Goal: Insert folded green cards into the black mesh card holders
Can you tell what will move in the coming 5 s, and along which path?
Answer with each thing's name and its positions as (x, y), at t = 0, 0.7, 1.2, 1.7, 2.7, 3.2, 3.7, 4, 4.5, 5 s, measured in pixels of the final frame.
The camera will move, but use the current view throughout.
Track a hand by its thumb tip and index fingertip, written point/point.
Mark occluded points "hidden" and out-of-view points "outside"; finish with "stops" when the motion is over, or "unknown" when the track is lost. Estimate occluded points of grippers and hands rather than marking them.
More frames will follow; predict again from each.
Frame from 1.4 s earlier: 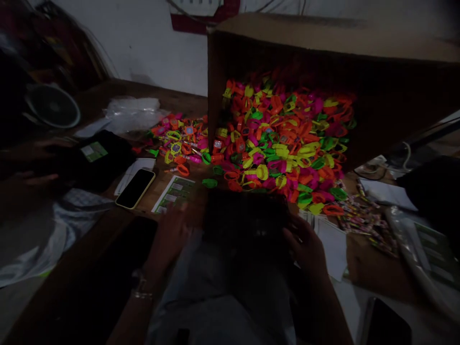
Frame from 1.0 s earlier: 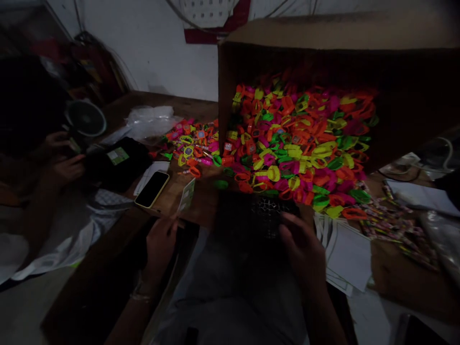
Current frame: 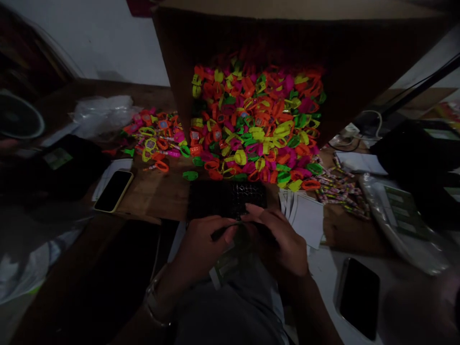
green label sheet with white backing: (231, 261) (230, 252) (256, 238) (239, 240) (214, 257) (204, 263) (206, 267) (208, 272) (242, 223) (246, 236)
stack of black mesh holders: (229, 201) (229, 201) (229, 201) (229, 201) (229, 203) (229, 206) (237, 203) (246, 206) (257, 187) (257, 187)
left hand: (233, 228)/(240, 224) (225, 228)/(234, 232) (232, 234)/(231, 237) (214, 216)/(214, 218) (242, 226)/(240, 207) (201, 232)/(206, 212) (198, 240)/(205, 216) (221, 197)/(218, 190) (241, 200)/(239, 181) (240, 223)/(244, 223)
right hand: (250, 226)/(246, 204) (242, 256)/(238, 235) (237, 258)/(224, 248) (214, 310)/(197, 291) (265, 191)/(263, 180) (265, 195)/(267, 189) (236, 212)/(240, 194) (262, 214)/(265, 200) (255, 221)/(257, 197) (258, 210)/(250, 196)

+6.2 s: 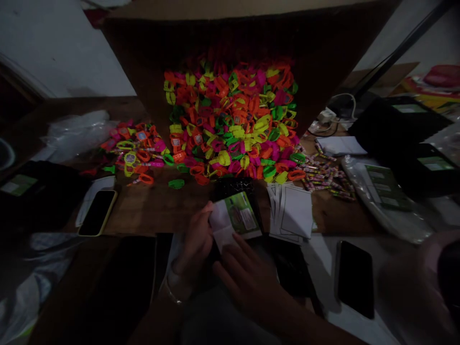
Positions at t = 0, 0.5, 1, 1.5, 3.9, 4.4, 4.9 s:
green label sheet with white backing: (234, 222) (203, 260) (226, 249) (227, 249) (237, 316) (213, 325) hidden
stack of black mesh holders: (236, 190) (236, 190) (237, 202) (238, 201) (236, 222) (236, 222) (238, 206)
green label: hidden (239, 196) (242, 200) (241, 201) (241, 213) (241, 213) hidden
left hand: (216, 202)/(216, 208) (212, 212)/(217, 209) (234, 217)/(231, 198) (234, 217)/(234, 200) (130, 335)/(129, 321) unknown
right hand: (223, 274)/(214, 271) (252, 186)/(251, 176) (250, 186)/(247, 177) (252, 194)/(253, 185) (229, 282)/(232, 285) (215, 294)/(217, 292) unknown

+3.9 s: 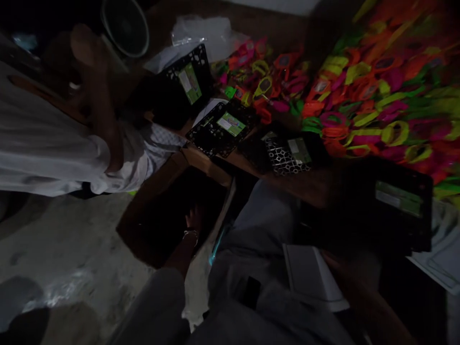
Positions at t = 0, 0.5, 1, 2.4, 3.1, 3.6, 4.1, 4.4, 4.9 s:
green label sheet with white backing: (313, 278) (310, 274) hidden outside outside outside outside (405, 159) (406, 213)
stack of black mesh holders: (388, 206) (388, 206) (416, 183) outside outside outside outside outside outside

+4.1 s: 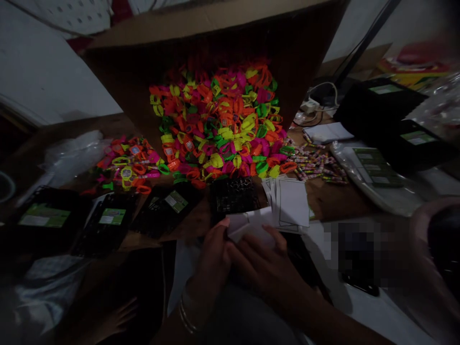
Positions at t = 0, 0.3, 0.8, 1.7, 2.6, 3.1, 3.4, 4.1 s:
green label sheet with white backing: (248, 228) (206, 207) (204, 245) (223, 254) (245, 222) (348, 189) (305, 187) (290, 190)
stack of black mesh holders: (234, 196) (234, 196) (225, 193) (235, 194) (252, 185) stops
green label: (238, 211) (235, 204) (232, 196) hidden hidden (240, 193) stops
right hand: (240, 259)/(226, 250) (261, 285)/(244, 263) (241, 195)/(239, 176) (221, 198)/(215, 186) (243, 220)/(242, 216) (337, 197)/(331, 191) (304, 187)/(303, 183) (302, 192)/(297, 185)

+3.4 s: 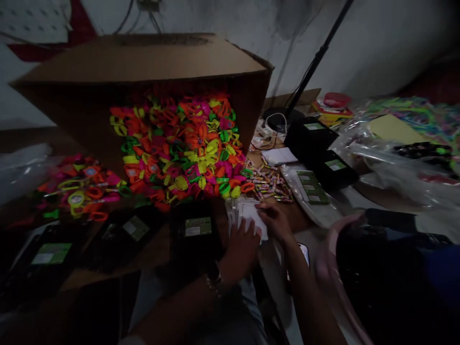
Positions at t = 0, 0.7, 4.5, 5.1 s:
green label sheet with white backing: (252, 218) (244, 222) (244, 227) (244, 227)
left hand: (258, 253)/(260, 231) (179, 240)/(183, 230) unknown
right hand: (258, 212)/(258, 207) (257, 217)/(254, 209) (320, 76)/(316, 70) (179, 246)/(179, 237)

